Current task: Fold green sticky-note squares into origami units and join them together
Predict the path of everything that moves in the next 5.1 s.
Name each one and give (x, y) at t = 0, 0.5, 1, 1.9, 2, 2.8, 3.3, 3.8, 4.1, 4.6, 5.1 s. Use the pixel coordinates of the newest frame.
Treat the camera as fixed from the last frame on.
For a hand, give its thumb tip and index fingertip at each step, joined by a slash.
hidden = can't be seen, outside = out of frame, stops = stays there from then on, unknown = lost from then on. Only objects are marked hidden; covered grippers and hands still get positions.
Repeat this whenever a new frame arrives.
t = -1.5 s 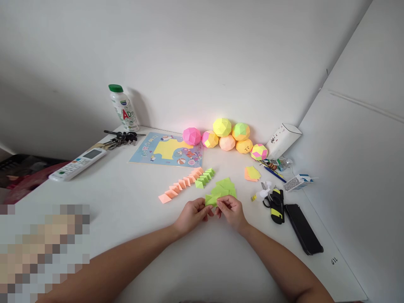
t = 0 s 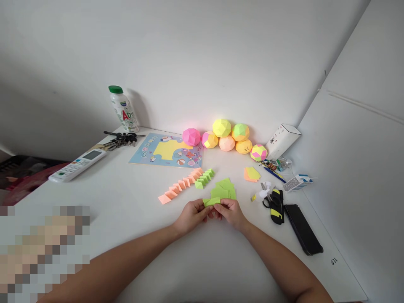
green sticky-note square: (211, 201) (212, 204) (211, 205) (213, 198) (213, 198) (214, 198) (214, 207) (212, 209) (213, 210) (211, 206) (210, 208)
left hand: (214, 207)/(214, 212) (213, 209)/(210, 215) (212, 210)/(209, 214) (210, 203)/(205, 210) (209, 202)/(205, 209) (209, 202)/(204, 210) (211, 205)/(213, 201) (210, 208)/(211, 200) (209, 209)/(215, 203) (211, 211)/(216, 201) (210, 213)/(218, 204)
right hand: (216, 205)/(215, 213) (213, 211)/(213, 212) (216, 211)/(217, 211) (219, 204)/(219, 206) (219, 204)/(219, 207) (218, 207)/(217, 197) (215, 208)/(221, 213) (214, 209)/(219, 213) (217, 207)/(217, 210) (216, 207)/(217, 205) (216, 207)/(216, 204)

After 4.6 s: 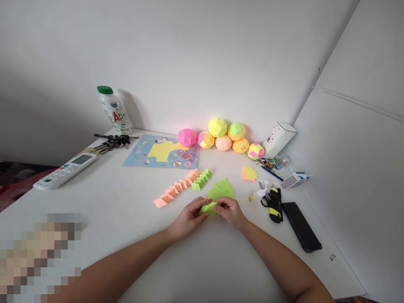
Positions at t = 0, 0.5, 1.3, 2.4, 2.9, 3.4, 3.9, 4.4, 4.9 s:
green sticky-note square: (209, 208) (208, 209) (211, 212) (210, 211) (210, 212) (210, 212) (210, 214) stops
left hand: (209, 213)/(213, 202) (208, 214)/(215, 205) (210, 216)/(215, 206) (209, 206)/(208, 203) (209, 205)/(206, 206) (208, 204)/(205, 204) (209, 206)/(206, 208) (209, 206)/(203, 209) (208, 205)/(206, 207)

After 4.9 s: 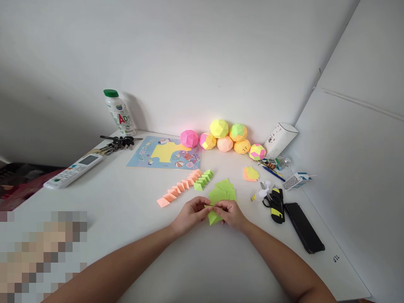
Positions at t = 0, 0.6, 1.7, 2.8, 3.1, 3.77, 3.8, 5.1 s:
green sticky-note square: (213, 215) (211, 214) (209, 212) (211, 209) (210, 207) (210, 211) (210, 211) (211, 207)
left hand: (210, 205)/(208, 207) (211, 207)/(212, 212) (207, 206)/(206, 212) (209, 204)/(208, 201) (207, 204)/(205, 199) (207, 208)/(207, 203) (207, 207)/(207, 203) (210, 210)/(216, 206)
right hand: (214, 209)/(212, 212) (215, 208)/(215, 210) (220, 206)/(222, 208) (218, 205)/(216, 204) (216, 206)/(216, 203) (213, 213)/(212, 204) (213, 213)/(212, 205) (216, 208)/(220, 204)

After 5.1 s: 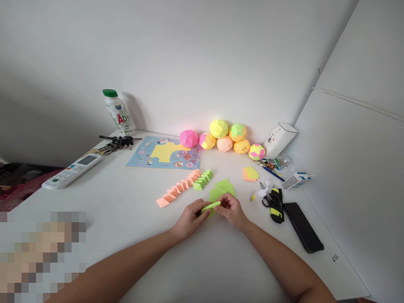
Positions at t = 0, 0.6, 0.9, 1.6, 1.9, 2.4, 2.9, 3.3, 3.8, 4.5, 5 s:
green sticky-note square: (210, 207) (210, 207) (210, 208) (210, 208) (210, 207) (210, 209) (210, 213) (209, 214) stops
left hand: (210, 210)/(215, 206) (211, 210)/(216, 208) (211, 210)/(216, 210) (211, 210)/(213, 214) (210, 209)/(212, 213) (211, 209)/(212, 208) (211, 208)/(212, 210) (211, 208)/(211, 212) (211, 208)/(211, 214) (206, 207)/(204, 211) (211, 211)/(208, 217)
right hand: (215, 208)/(220, 204) (216, 206)/(217, 205) (216, 207)/(217, 207) (218, 205)/(218, 208) (221, 201)/(216, 206) (216, 206)/(216, 207) (214, 209)/(212, 208) (214, 209)/(212, 209) (214, 209)/(213, 210) (215, 208)/(214, 210) (215, 211)/(216, 213)

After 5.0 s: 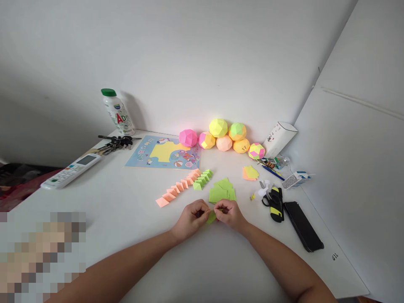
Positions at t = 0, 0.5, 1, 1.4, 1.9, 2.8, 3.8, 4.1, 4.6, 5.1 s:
green sticky-note square: (211, 215) (211, 210) (209, 208) (210, 210) (213, 205) (211, 213) stops
left hand: (211, 210)/(208, 217) (207, 203)/(204, 211) (203, 199)/(204, 204) (205, 202)/(211, 204) (208, 206)/(209, 201) (209, 210)/(211, 202) stops
right hand: (215, 211)/(216, 213) (219, 201)/(219, 202) (219, 201)/(219, 204) (218, 202)/(217, 201) (218, 202)/(216, 199) (216, 206)/(213, 203) (214, 209)/(211, 206) stops

